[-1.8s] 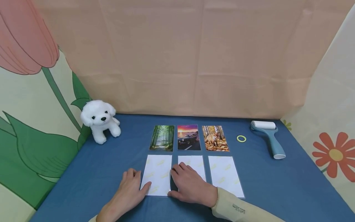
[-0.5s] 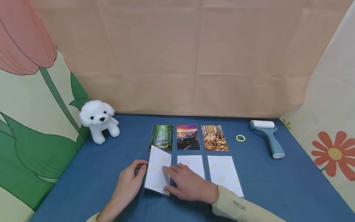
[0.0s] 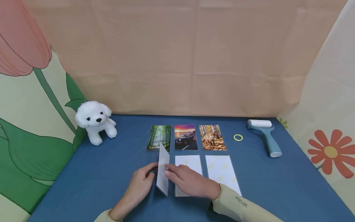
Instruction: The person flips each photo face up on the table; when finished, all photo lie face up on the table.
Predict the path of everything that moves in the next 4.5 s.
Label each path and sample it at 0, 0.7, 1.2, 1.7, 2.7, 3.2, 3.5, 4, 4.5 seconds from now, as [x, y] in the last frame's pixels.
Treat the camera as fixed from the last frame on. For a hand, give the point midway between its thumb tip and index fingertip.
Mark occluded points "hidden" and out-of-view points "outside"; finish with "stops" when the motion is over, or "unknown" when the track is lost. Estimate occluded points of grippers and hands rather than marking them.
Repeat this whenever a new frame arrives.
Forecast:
penguin photo: [163, 170] [172, 173] [177, 168] [174, 162] [171, 163] [166, 167] [160, 171] [155, 174] [154, 176]
left hand: [155, 167] [164, 179] [166, 179] [163, 173] [159, 174] [154, 178] [149, 182] [143, 185] [142, 187]
right hand: [163, 169] [172, 166] [182, 165] [185, 163] [182, 170] [176, 175] [171, 180] [163, 184] [163, 186]

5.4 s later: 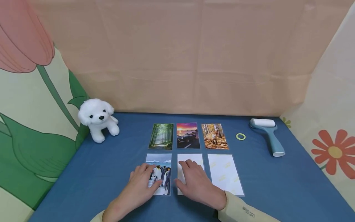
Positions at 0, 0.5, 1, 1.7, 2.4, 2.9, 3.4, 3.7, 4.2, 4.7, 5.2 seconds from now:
raccoon photo: [191, 174] [191, 174] [191, 174] [191, 174] [192, 173] [199, 169] [206, 170] [210, 169] [210, 165] [201, 162] [196, 163]
left hand: [158, 175] [176, 176] [177, 179] [179, 178] [178, 170] [188, 160] [199, 170] [203, 178] [201, 178] [188, 172] [183, 173]
right hand: [175, 172] [195, 169] [203, 180] [201, 185] [201, 184] [197, 172] [203, 166] [210, 165] [217, 161] [213, 164] [206, 172]

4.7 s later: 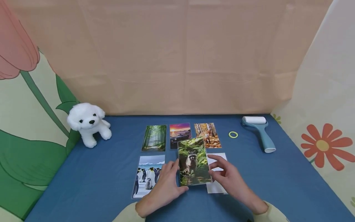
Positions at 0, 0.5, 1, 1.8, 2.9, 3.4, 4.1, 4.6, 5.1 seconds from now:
raccoon photo: [194, 162] [189, 163] [186, 166] [184, 173] stops
left hand: [181, 172] [176, 174] [174, 178] [172, 185] [176, 179] [192, 182] [206, 185] [208, 189] [209, 186]
right hand: [205, 163] [199, 171] [195, 176] [192, 184] [192, 178] [207, 175] [226, 181] stops

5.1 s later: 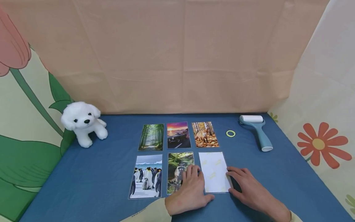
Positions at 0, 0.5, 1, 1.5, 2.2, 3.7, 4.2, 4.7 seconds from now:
zebra photo: [215, 171] [216, 170] [226, 169] [230, 168] [225, 161] [216, 164] [215, 169] [215, 170]
left hand: [207, 186] [209, 177] [222, 172] [230, 181] [223, 179] [204, 173] [204, 179] [205, 186]
right hand: [225, 183] [221, 181] [222, 166] [228, 162] [232, 156] [226, 173] [224, 178] [223, 181]

